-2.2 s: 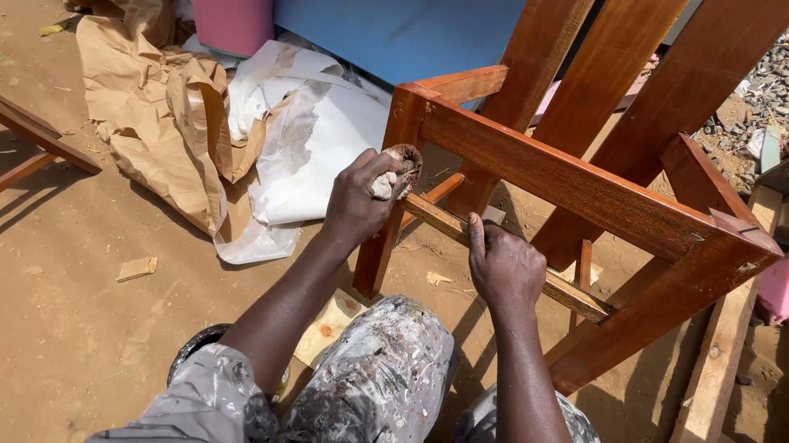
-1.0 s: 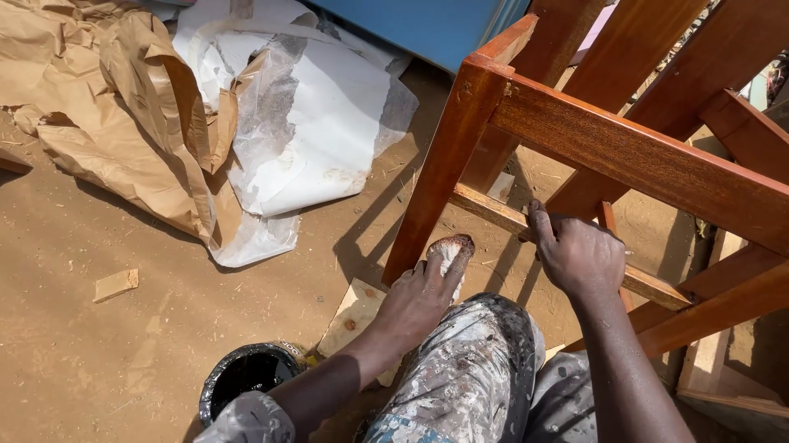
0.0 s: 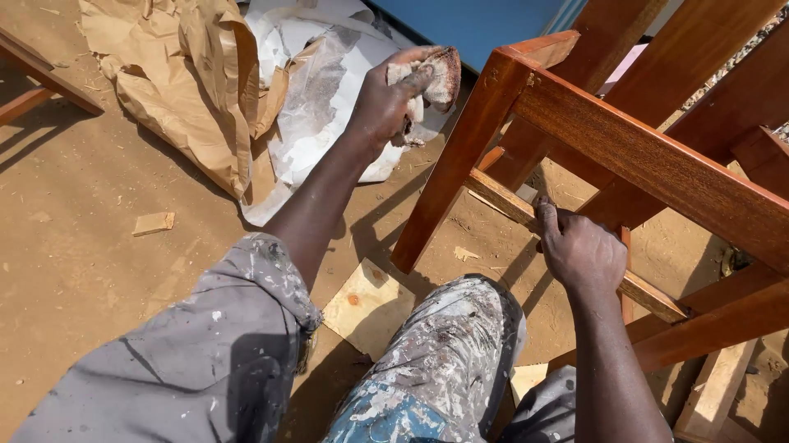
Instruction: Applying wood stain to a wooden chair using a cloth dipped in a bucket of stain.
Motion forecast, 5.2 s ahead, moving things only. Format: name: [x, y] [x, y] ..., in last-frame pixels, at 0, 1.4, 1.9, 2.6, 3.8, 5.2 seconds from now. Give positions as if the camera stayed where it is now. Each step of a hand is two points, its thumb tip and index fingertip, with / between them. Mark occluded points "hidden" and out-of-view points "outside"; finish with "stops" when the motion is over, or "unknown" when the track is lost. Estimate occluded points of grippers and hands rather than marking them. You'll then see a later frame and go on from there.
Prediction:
stained white cloth: [428, 81] [385, 266] [356, 318] [281, 319] [687, 222] [567, 144]
left hand: [427, 89]/[428, 72] [392, 270]/[385, 263] [358, 321]/[349, 298] [275, 323]/[274, 327] [700, 234]/[693, 216] [556, 153]/[571, 126]
right hand: [550, 207]/[552, 253] [523, 175]/[534, 210] [525, 185]/[546, 209] [500, 275]/[506, 256] outside outside

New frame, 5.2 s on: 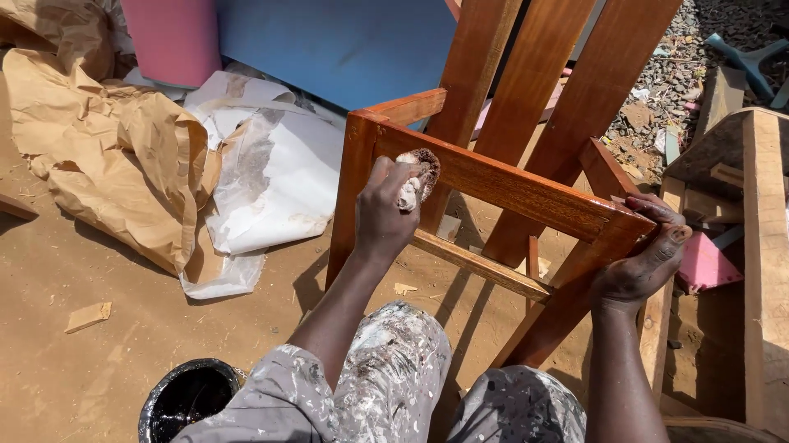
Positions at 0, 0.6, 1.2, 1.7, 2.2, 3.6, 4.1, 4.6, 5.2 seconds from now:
stained white cloth: [415, 177] [425, 160] [536, 175] [364, 94] [627, 261] [639, 278] [618, 251] [577, 310] [431, 325]
left hand: [412, 185]/[412, 164] [450, 190]/[468, 163] [542, 165]/[541, 155] [351, 103]/[346, 100] [603, 261]/[621, 250] [622, 258]/[632, 263] [605, 248]/[626, 249] [565, 311]/[574, 313] [425, 339]/[435, 300]
right hand: [682, 229]/[637, 202] [697, 238]/[638, 204] [685, 230]/[627, 199] [682, 242]/[638, 210] [639, 266]/[620, 252] [639, 321]/[586, 302] [635, 321]/[581, 296] [639, 334]/[585, 293] [667, 375]/[637, 346]

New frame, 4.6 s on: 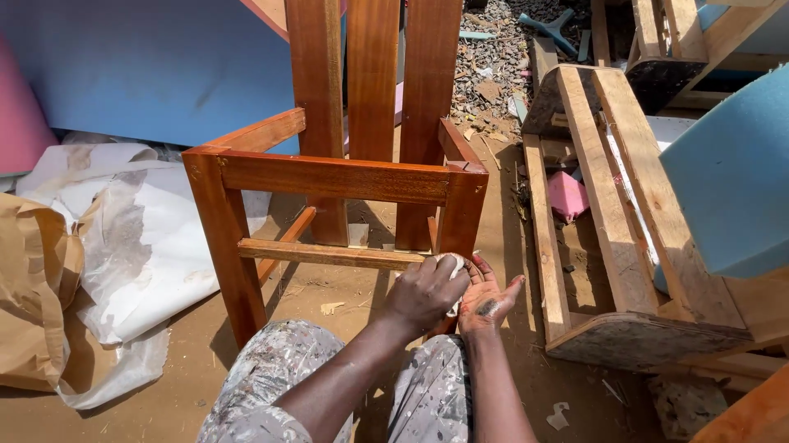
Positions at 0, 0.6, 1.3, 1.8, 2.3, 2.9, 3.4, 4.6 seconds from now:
stained white cloth: [455, 277] [325, 339] outside outside [313, 310] [347, 249] [455, 267] [427, 286]
left hand: [447, 281]/[452, 281] [322, 355]/[323, 315] outside outside [307, 300]/[317, 288] [384, 235]/[389, 241] [425, 274]/[426, 273] [425, 309]/[426, 284]
right hand: [524, 277]/[475, 258] [530, 307]/[509, 290] [118, 398]/[165, 398] [155, 365]/[179, 376] [427, 320]/[415, 312] [438, 295]/[420, 283] [441, 300]/[430, 294] [428, 314]/[421, 307]

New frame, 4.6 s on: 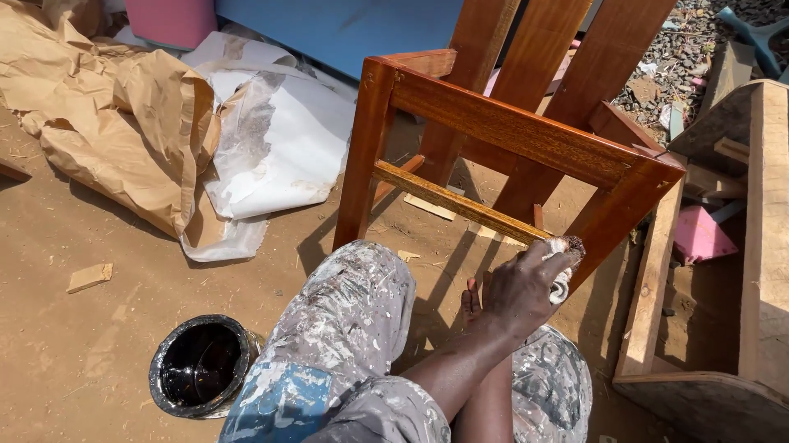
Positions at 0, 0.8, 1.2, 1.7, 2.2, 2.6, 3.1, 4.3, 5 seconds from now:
stained white cloth: [562, 262] [519, 248] [529, 239] [476, 169] [571, 241] [421, 163] [404, 159] [386, 161] [339, 288]
left hand: [550, 284]/[563, 260] [517, 268]/[531, 252] [525, 259]/[537, 241] [462, 174]/[460, 179] [543, 239]/[540, 230] [418, 176]/[414, 166] [432, 171]/[419, 172] [368, 163]/[388, 145] [363, 283]/[361, 284]
right hand: [511, 295]/[503, 287] [501, 294]/[497, 289] [504, 294]/[499, 287] [517, 285]/[507, 274] [514, 265]/[497, 261] [513, 275]/[496, 265] [499, 272]/[481, 261] [479, 278]/[463, 270] [479, 278]/[468, 271]

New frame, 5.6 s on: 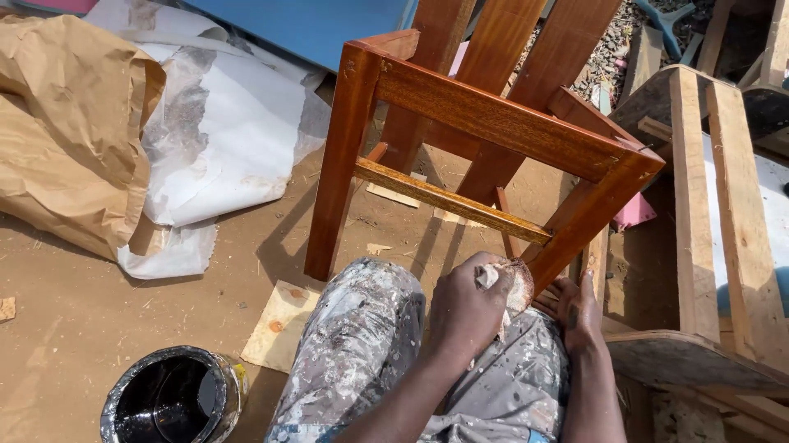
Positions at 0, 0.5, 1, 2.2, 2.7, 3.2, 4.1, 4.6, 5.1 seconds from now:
stained white cloth: [508, 287] [516, 254] [451, 327] [487, 317] [554, 187] [550, 219] [472, 259] [531, 216] [531, 277]
left hand: [504, 284]/[497, 271] [520, 242]/[498, 230] [451, 325]/[448, 320] [495, 297]/[482, 289] [556, 181]/[538, 174] [551, 208]/[535, 205] [475, 250]/[468, 242] [530, 228]/[536, 221] [539, 276]/[535, 271]
right hand: [592, 268]/[546, 272] [606, 266]/[545, 262] [606, 273]/[550, 261] [616, 270]/[548, 259] [611, 267]/[564, 249] [617, 280]/[574, 249] [621, 277]/[578, 245] [616, 264]/[575, 237] [620, 273]/[570, 238]

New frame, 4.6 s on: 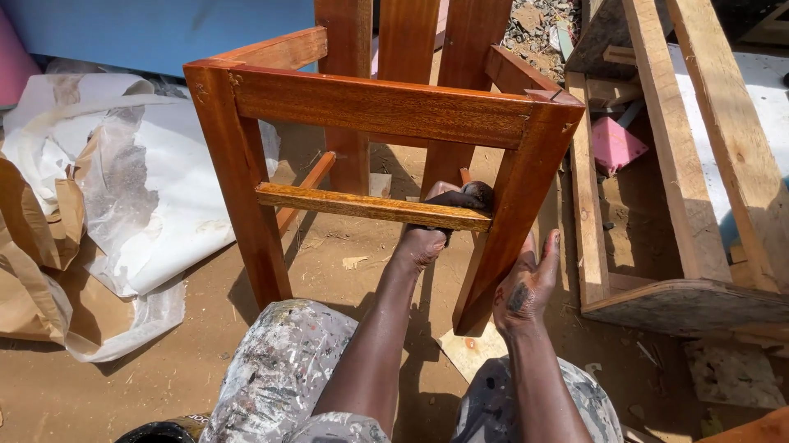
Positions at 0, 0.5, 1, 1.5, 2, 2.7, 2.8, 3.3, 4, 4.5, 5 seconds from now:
stained white cloth: [466, 199] [465, 273] [427, 326] [521, 248] [451, 349] [590, 136] [541, 246] [631, 105] [445, 113] [436, 193] outside
left hand: [469, 213]/[472, 204] [470, 271]/[469, 264] [464, 330]/[476, 329] [509, 260]/[526, 244] [475, 369]/[467, 362] [563, 132]/[581, 131] [526, 236]/[534, 238] [594, 69]/[592, 79] [431, 124]/[442, 101] [418, 200]/[437, 188] outside/[130, 438]
right hand: [560, 233]/[519, 210] [567, 241]/[514, 212] [599, 216]/[517, 199] [635, 154]/[548, 148] [633, 147]/[535, 142] [625, 153]/[566, 145] [622, 153]/[596, 133] [639, 136]/[548, 142] [622, 149]/[560, 157] [621, 151]/[586, 159] [559, 281]/[562, 233]

